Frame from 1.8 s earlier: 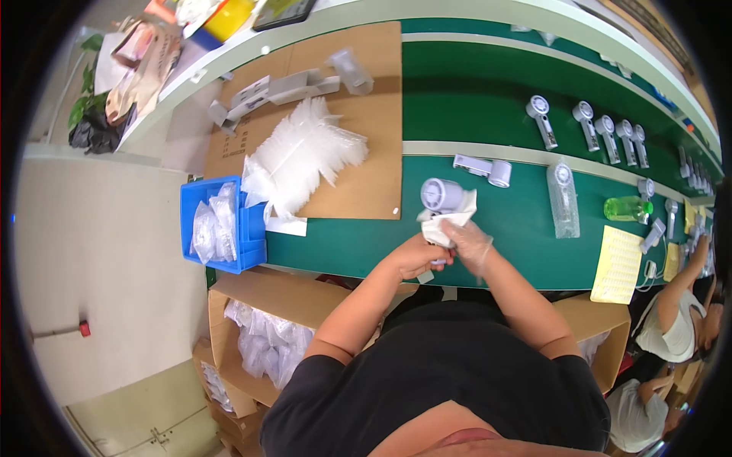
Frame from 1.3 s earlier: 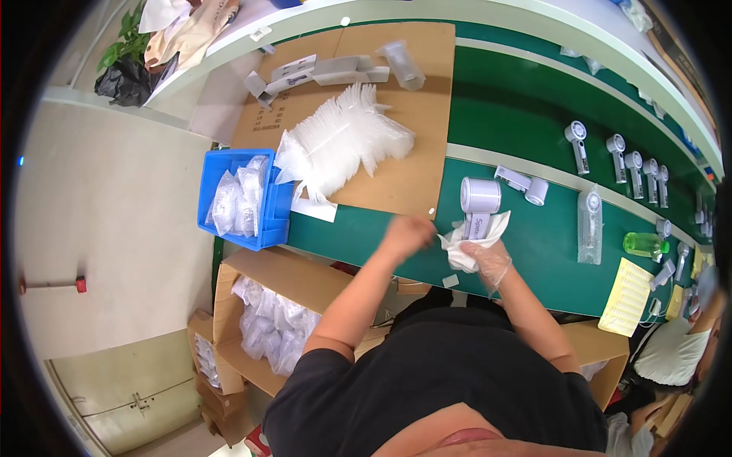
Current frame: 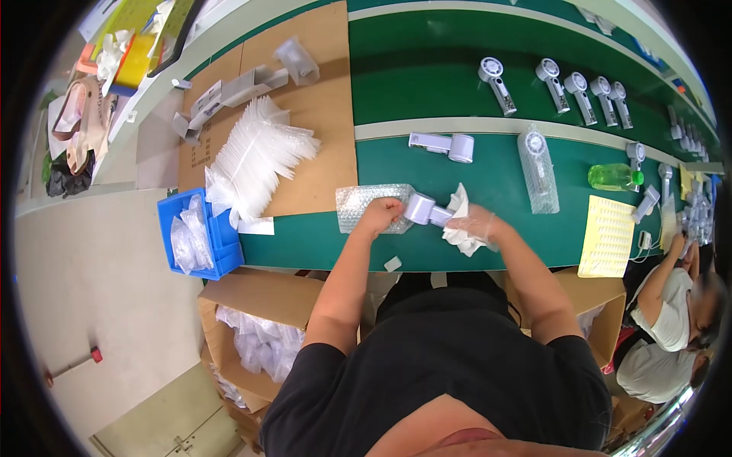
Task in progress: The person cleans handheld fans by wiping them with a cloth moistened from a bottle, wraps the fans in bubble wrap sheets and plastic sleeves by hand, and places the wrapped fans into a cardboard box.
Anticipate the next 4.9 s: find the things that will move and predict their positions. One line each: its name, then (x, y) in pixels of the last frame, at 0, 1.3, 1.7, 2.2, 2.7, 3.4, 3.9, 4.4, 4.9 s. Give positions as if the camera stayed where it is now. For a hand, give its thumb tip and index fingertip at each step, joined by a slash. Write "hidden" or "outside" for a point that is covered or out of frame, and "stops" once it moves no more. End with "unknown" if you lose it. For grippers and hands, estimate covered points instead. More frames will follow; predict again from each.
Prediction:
white wiping cloth: (461, 224) (530, 260) (578, 230) (578, 221) (640, 167) (596, 232) (657, 234) (654, 217) (487, 167)
green plastic bottle: (614, 177) (614, 177) (614, 177) (614, 177) (614, 179) (533, 256) (607, 220) (596, 211) (599, 212)
lavender handheld fan: (431, 213) (514, 220) (551, 187) (561, 175) stops
lavender handheld fan: (496, 85) (496, 85) (496, 85) (496, 85) (496, 85) (496, 85) (496, 85) (491, 82) (466, 203)
bubble wrap sleeve: (373, 208) (500, 182) (545, 164) (558, 172) stops
left hand: (403, 206)/(404, 210) (564, 229)/(564, 230) (612, 227)/(611, 227) (584, 171)/(579, 161) (504, 99)/(479, 87) (570, 250)/(562, 268) (558, 128)/(537, 122) (517, 101)/(498, 101) (471, 228)/(470, 229)
right hand: (450, 225)/(454, 227) (538, 253)/(526, 251) (570, 228)/(567, 223) (580, 213)/(577, 209) (642, 176)/(648, 170) (603, 226)/(587, 217) (661, 229)/(663, 224) (661, 226)/(648, 209) (484, 174)/(478, 155)

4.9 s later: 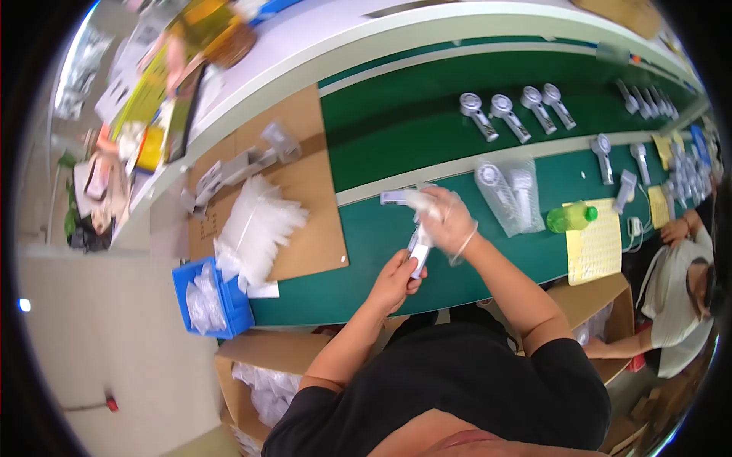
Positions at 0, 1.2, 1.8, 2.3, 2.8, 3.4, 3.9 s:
white wiping cloth: (426, 208) (389, 277) (451, 268) (438, 263) (426, 273) (433, 280) (511, 228)
lavender handheld fan: (421, 242) (394, 234) (435, 251) (410, 258) (397, 245) (420, 256) (487, 223)
bubble wrap sleeve: hidden hidden (376, 257) (373, 245) (370, 230) (390, 235) (485, 219)
left hand: (417, 261)/(418, 262) (266, 242)/(263, 247) (394, 251)/(394, 252) (387, 240)/(388, 240) (411, 257)/(412, 251) (420, 245)/(422, 243) (505, 206)/(503, 208)
right hand: (424, 215)/(416, 200) (386, 270)/(387, 268) (446, 266)/(447, 269) (425, 266)/(434, 263) (417, 255)/(412, 266) (421, 276)/(440, 237) (514, 214)/(516, 211)

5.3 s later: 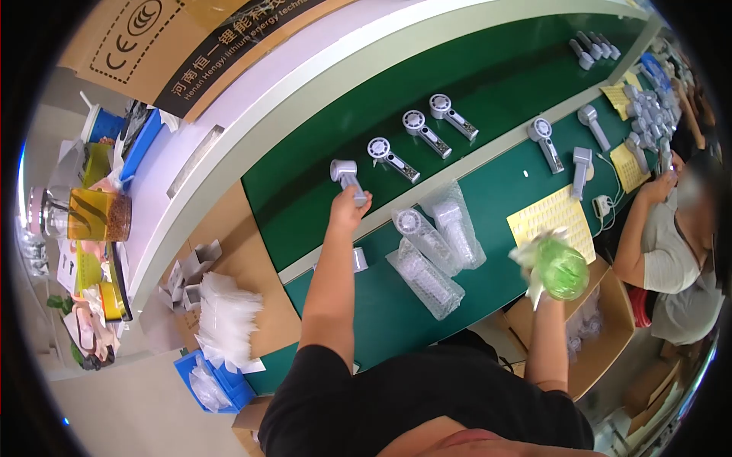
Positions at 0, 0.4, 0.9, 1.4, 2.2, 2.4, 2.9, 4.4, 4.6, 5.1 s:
white wiping cloth: (533, 263) (521, 212) (314, 298) (291, 331) (319, 350) (336, 349) (389, 333) (353, 376) (386, 342) (505, 271)
green plastic bottle: (560, 268) (504, 217) (511, 216) stops
lavender handheld fan: (349, 183) (332, 253) (315, 323) (278, 332) (313, 308) (329, 310) (367, 317) (339, 343) (377, 333) (394, 294)
bubble wrap sleeve: hidden hidden hidden hidden hidden (230, 331) (310, 332) (317, 325) (378, 326) (394, 293)
left hand: (351, 179)/(355, 182) (338, 285)/(333, 275) (307, 365)/(296, 352) (266, 368)/(272, 360) (227, 347)/(228, 349) (233, 341)/(233, 344) (322, 331)/(324, 331) (326, 357)/(327, 357) (355, 369)/(355, 367) (405, 321)/(378, 302)
right hand: (560, 250)/(549, 243) (534, 205)/(532, 193) (307, 301)/(306, 294) (288, 313)/(280, 312) (312, 347)/(313, 334) (329, 345)/(331, 335) (378, 334)/(382, 329) (338, 375)/(351, 353) (380, 351)/(395, 332) (499, 264)/(511, 255)

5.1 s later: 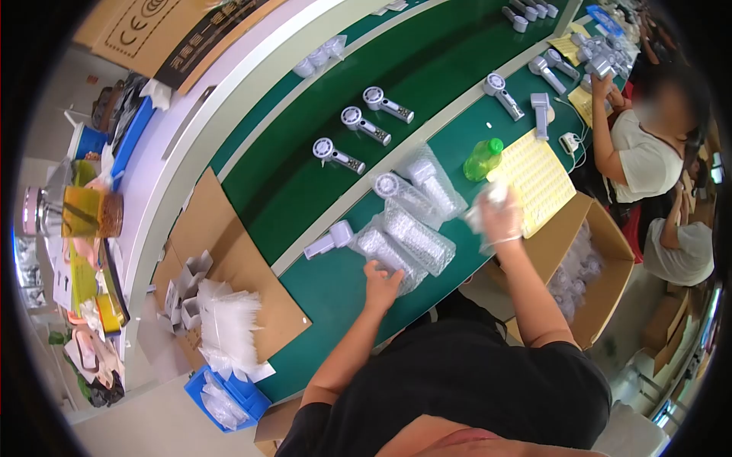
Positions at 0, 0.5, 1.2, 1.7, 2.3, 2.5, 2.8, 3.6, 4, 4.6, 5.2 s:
white wiping cloth: (487, 206) (502, 116) (483, 166) (459, 181) (466, 205) (518, 171) (534, 96) (355, 198) (322, 267) (302, 322) (374, 299)
green plastic bottle: (483, 160) (485, 139) (449, 219) (432, 255) (464, 266) (493, 234) (512, 129) (505, 131) stops
lavender handheld fan: (432, 183) (457, 158) (460, 152) stops
lavender handheld fan: (416, 235) (442, 205) (442, 195) stops
lavender handheld fan: (387, 254) (408, 199) stops
lavender handheld fan: (337, 155) (337, 155) (337, 155) (337, 155) (337, 155) (337, 155) (324, 162) (363, 236) (311, 262) (301, 298) (363, 266)
bubble wrap sleeve: (432, 181) (457, 156) (460, 150) stops
bubble wrap sleeve: (416, 235) (442, 205) (442, 195) stops
bubble wrap sleeve: (387, 254) (406, 200) (412, 202) stops
handheld fan in bubble wrap: (406, 198) (431, 165) (435, 157) stops
left hand: (402, 274)/(373, 262) (430, 216)/(402, 199) (452, 209)/(457, 187) (424, 246)/(453, 251) (471, 246)/(486, 261) (474, 226)/(470, 213) (356, 157)/(346, 169) (364, 260)/(359, 252) (319, 300)/(302, 289) (291, 354)/(293, 344) (306, 311)/(299, 319)
right hand: (480, 201)/(489, 189) (494, 120)/(505, 112) (479, 158)/(474, 156) (488, 165)/(465, 164) (494, 187)/(481, 185) (550, 164)/(542, 158) (540, 95)/(539, 94) (355, 199)/(350, 200) (312, 283)/(313, 273) (309, 328)/(313, 323) (365, 290)/(369, 289)

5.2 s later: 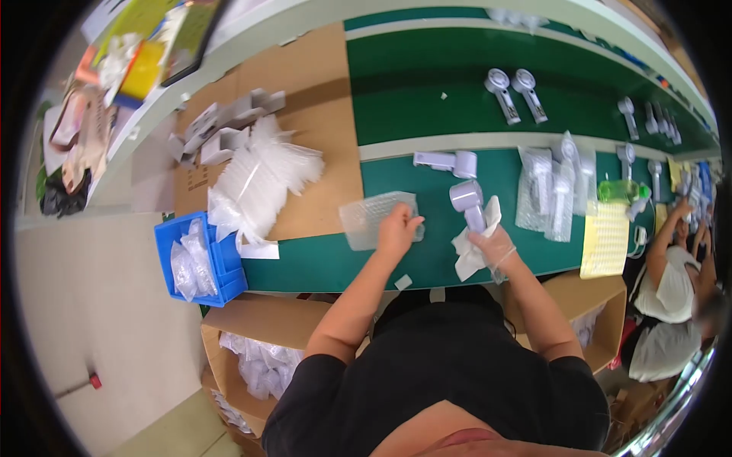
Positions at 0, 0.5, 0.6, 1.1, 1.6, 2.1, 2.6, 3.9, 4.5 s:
white wiping cloth: (476, 244) (474, 242) (473, 238) (469, 247) (527, 268) (549, 238) (561, 210) (592, 198) (585, 136)
lavender handheld fan: (470, 207) (445, 228) (443, 226) (446, 221) (518, 226) (519, 222) (524, 178) (516, 188) (508, 196)
lavender handheld fan: (502, 94) (502, 94) (502, 94) (502, 94) (502, 94) (502, 94) (502, 94) (502, 94) (493, 158)
bubble wrap sleeve: (377, 219) (395, 224) (391, 226) (401, 206) (501, 188) (494, 187) (509, 149) (512, 189) (507, 197)
left hand: (418, 215)/(402, 219) (435, 219)/(437, 221) (432, 221)/(432, 222) (453, 229)/(454, 224) (540, 237)/(545, 233) (565, 218)/(564, 216) (579, 191)/(577, 190) (560, 186)/(549, 180) (551, 167)/(544, 149)
right hand: (478, 231)/(472, 232) (470, 236)/(470, 237) (467, 235)/(469, 235) (463, 236)/(458, 244) (533, 250)/(522, 244) (547, 243)/(538, 249) (555, 223)/(553, 212) (613, 207)/(598, 193) (579, 165)/(581, 149)

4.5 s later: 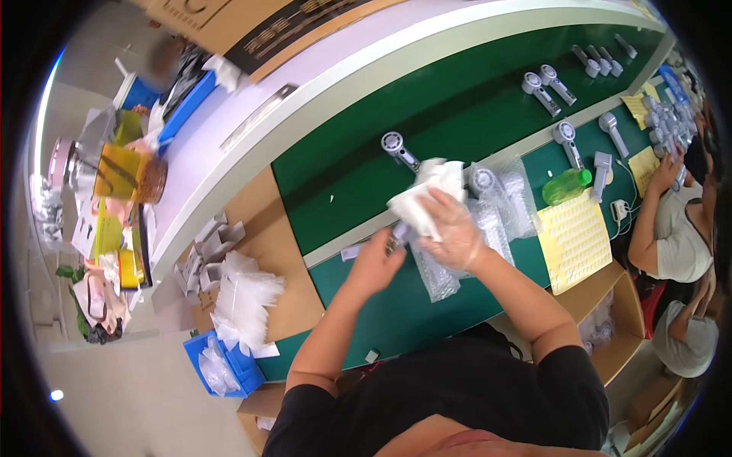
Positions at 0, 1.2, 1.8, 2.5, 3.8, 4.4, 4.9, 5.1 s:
white wiping cloth: (428, 197) (312, 328) (349, 335) (417, 324) (374, 352) (427, 341) (490, 278) (594, 233)
lavender handheld fan: (400, 232) (324, 310) (359, 291) (404, 297) (349, 303) (433, 293) (451, 242) (459, 250)
bubble wrap sleeve: hidden hidden (233, 316) (316, 321) (309, 299) (419, 286) (452, 246) (465, 254)
left hand: (402, 249)/(392, 234) (313, 356)/(317, 344) (245, 317)/(241, 318) (346, 316)/(338, 314) (346, 333)/(348, 329) (409, 334)/(411, 333) (460, 292)/(459, 291) (465, 299)/(465, 289)
right hand: (427, 235)/(428, 213) (306, 323)/(311, 321) (348, 337)/(351, 326) (411, 322)/(413, 315) (355, 343)/(362, 341) (437, 317)/(418, 322) (502, 258)/(500, 247) (612, 232)/(602, 221)

